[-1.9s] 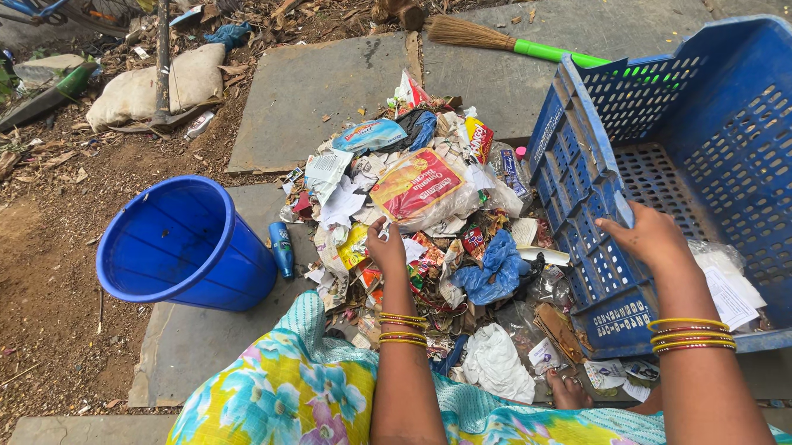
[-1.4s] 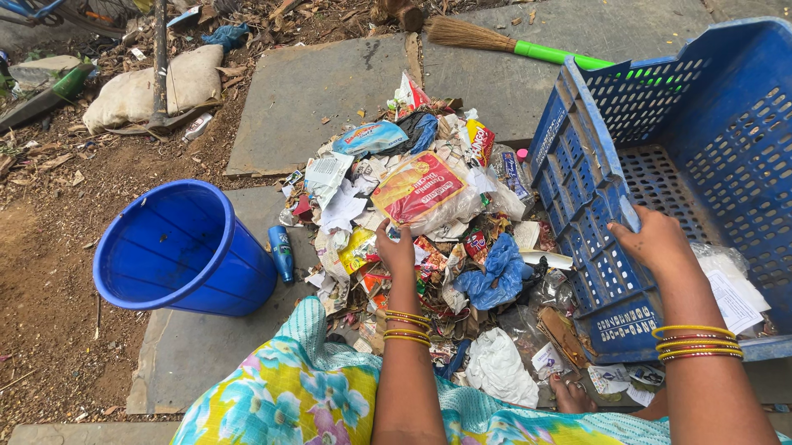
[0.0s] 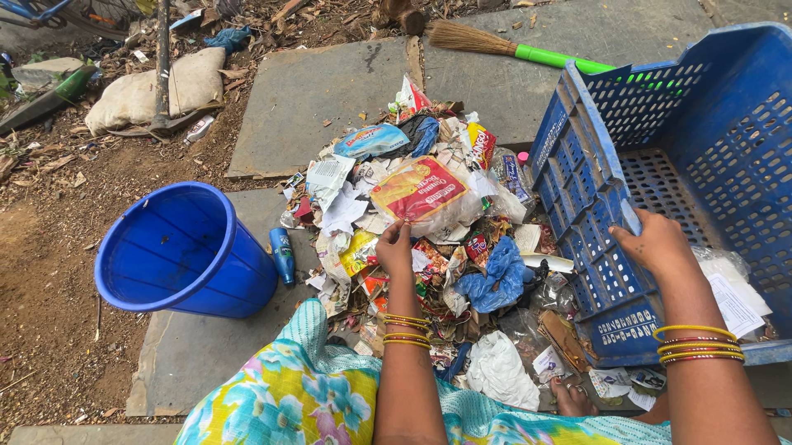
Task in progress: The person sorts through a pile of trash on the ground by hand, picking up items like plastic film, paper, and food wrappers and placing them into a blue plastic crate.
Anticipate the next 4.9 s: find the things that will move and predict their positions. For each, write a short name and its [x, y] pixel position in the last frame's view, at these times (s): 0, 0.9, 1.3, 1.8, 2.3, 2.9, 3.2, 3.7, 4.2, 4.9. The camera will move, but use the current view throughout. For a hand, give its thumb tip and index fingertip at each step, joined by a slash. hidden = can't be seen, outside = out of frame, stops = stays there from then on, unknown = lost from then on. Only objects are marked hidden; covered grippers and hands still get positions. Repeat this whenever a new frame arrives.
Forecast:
clear plastic bag with red and yellow label: [423, 195] [443, 168] [515, 159] [576, 185] [576, 184] [545, 194] [544, 195] [541, 211] [530, 212] [534, 192]
white paper scrap: hidden hidden hidden [513, 199] [440, 225] [418, 233] stops
left hand: [406, 225]/[401, 224] [420, 215]/[412, 203] [476, 218]/[476, 206] [516, 239]/[523, 230] [442, 218]/[431, 203] [482, 219]/[467, 200] [481, 219]/[467, 199] [470, 219]/[463, 199] [466, 214]/[455, 199] [465, 209]/[447, 191]
right hand: [612, 232]/[631, 218] [613, 232]/[630, 218] [590, 186]/[599, 166] [594, 205]/[592, 190] [604, 202]/[605, 184] [582, 209]/[580, 193] [580, 211]/[581, 196] [591, 211]/[589, 196] [584, 213]/[583, 197] [591, 197]/[590, 192]

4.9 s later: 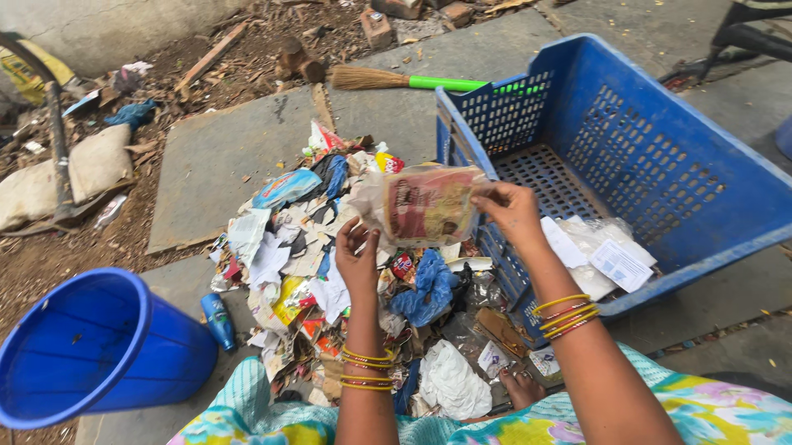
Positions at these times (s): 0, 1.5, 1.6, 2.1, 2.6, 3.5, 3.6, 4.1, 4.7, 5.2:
clear plastic bag with red and yellow label: [423, 205] [594, 166] [526, 197] stops
blue Bravo snack packet: [247, 232] [247, 232] [247, 232] [247, 232] [247, 232] [247, 232] [247, 232] [247, 232] [235, 220] [291, 172]
left hand: [377, 232]/[358, 220] [381, 233]/[367, 221] [380, 233]/[365, 221] [372, 234]/[358, 222] [325, 244]/[309, 236] [307, 282]/[292, 277] [308, 279]/[292, 274] [309, 242]/[291, 233] [277, 247]/[255, 236] [266, 204]/[263, 194]
right hand: [475, 199]/[474, 195] [615, 185]/[645, 174] [613, 188]/[653, 172] [613, 169]/[627, 165] [509, 193]/[514, 169] [455, 217]/[454, 200] [463, 205]/[464, 188] [476, 199]/[486, 174] [478, 197]/[482, 178] [477, 201]/[482, 184]

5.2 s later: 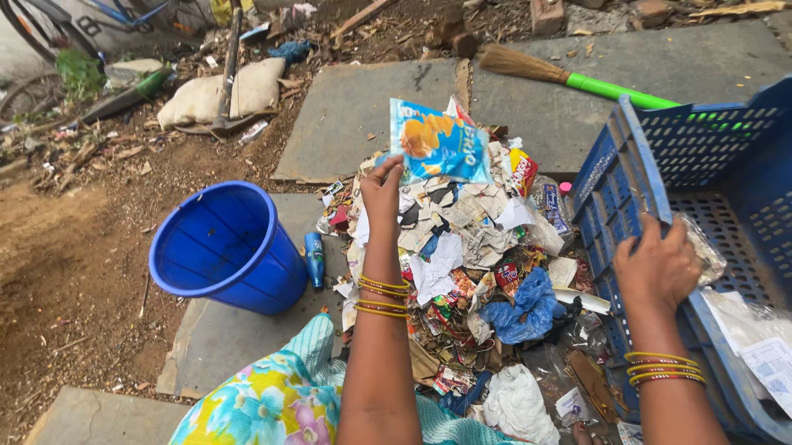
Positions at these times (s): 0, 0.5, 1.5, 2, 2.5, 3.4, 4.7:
blue Bravo snack packet: [439, 143] [490, 210] [494, 248] [498, 271] [507, 281] [514, 261] [508, 282]
left hand: [399, 166]/[399, 156] [445, 234]/[441, 219] [445, 262]/[443, 245] [445, 275]/[449, 262] [454, 278]/[455, 267] [461, 258]/[459, 250] [500, 245]/[498, 238]
right hand: [632, 240]/[647, 222] [552, 248]/[547, 254] [546, 283]/[556, 264] [558, 289]/[561, 278] [556, 283]/[554, 282] [575, 267]/[571, 257] [554, 277]/[554, 267]

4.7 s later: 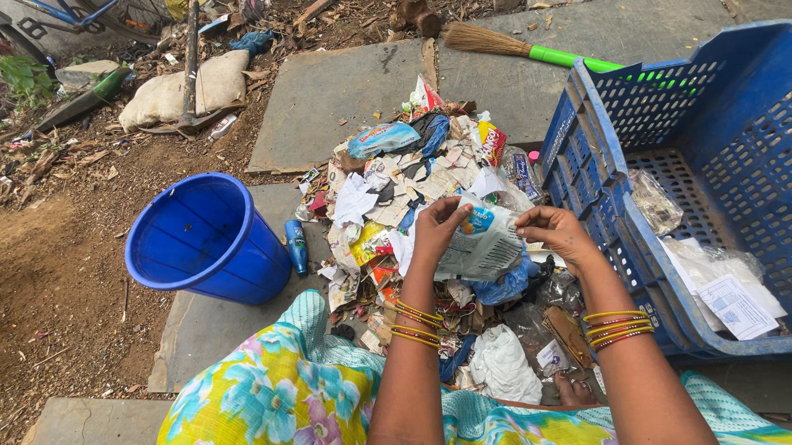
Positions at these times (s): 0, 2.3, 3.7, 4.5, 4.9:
blue Bravo snack packet: [478, 241] [762, 161] [657, 211] stops
left hand: [468, 208]/[466, 202] [395, 224]/[384, 218] [392, 237]/[383, 231] [355, 209]/[346, 202] [348, 207]/[341, 200]
right hand: [521, 233]/[520, 224] [771, 146]/[785, 137] [613, 195]/[635, 190] [414, 407]/[420, 394] [377, 433]/[375, 407]

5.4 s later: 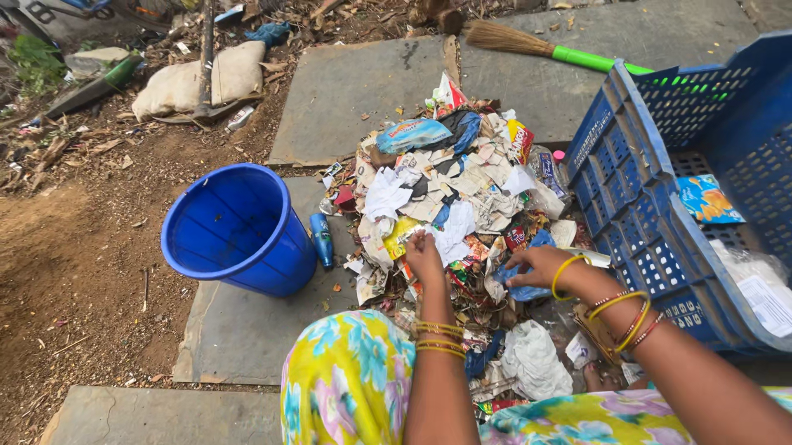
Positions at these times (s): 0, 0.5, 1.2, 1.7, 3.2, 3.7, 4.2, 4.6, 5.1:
clear printed wrapper with orange picture: hidden hidden [468, 218] [481, 233] [481, 224] [490, 229] [491, 232] [493, 238] [491, 241]
left hand: [430, 234]/[425, 231] [451, 239]/[444, 224] [460, 246]/[439, 233] [451, 231]/[448, 229] [468, 238]/[467, 240] [475, 243]/[477, 248] [467, 239]/[472, 241] [465, 240]/[468, 242] [460, 236]/[466, 238]
right hand: [510, 286]/[507, 268] [507, 257]/[492, 248] [491, 215]/[492, 208] [510, 230]/[505, 224] [512, 232]/[507, 215] [511, 241]/[499, 221] [507, 243]/[505, 237] [506, 240]/[507, 235] [502, 245]/[508, 245]

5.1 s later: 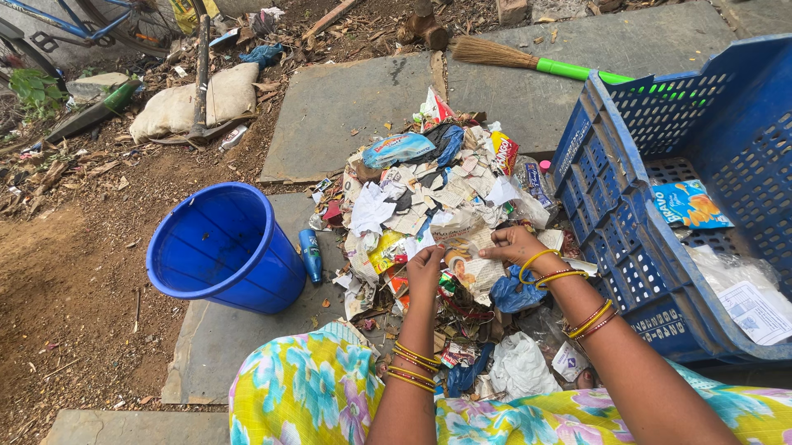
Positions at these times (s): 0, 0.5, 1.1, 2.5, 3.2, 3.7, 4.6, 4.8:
clear printed wrapper with orange picture: [470, 251] [471, 249] [478, 248] [478, 248] [476, 246] [488, 250] [512, 255] [531, 241]
left hand: [440, 248]/[446, 249] [441, 246]/[447, 246] [445, 249]/[443, 241] [460, 254]/[449, 242] [453, 250]/[444, 239] [447, 235]/[456, 238] [500, 253]/[487, 231] [489, 245]/[478, 229]
right hand: [481, 255]/[488, 255] [483, 253]/[486, 253] [491, 251]/[489, 245] [489, 247]/[491, 245] [495, 247]/[495, 235] [508, 241]/[503, 237] [525, 246]/[519, 224] [555, 223]/[551, 209]

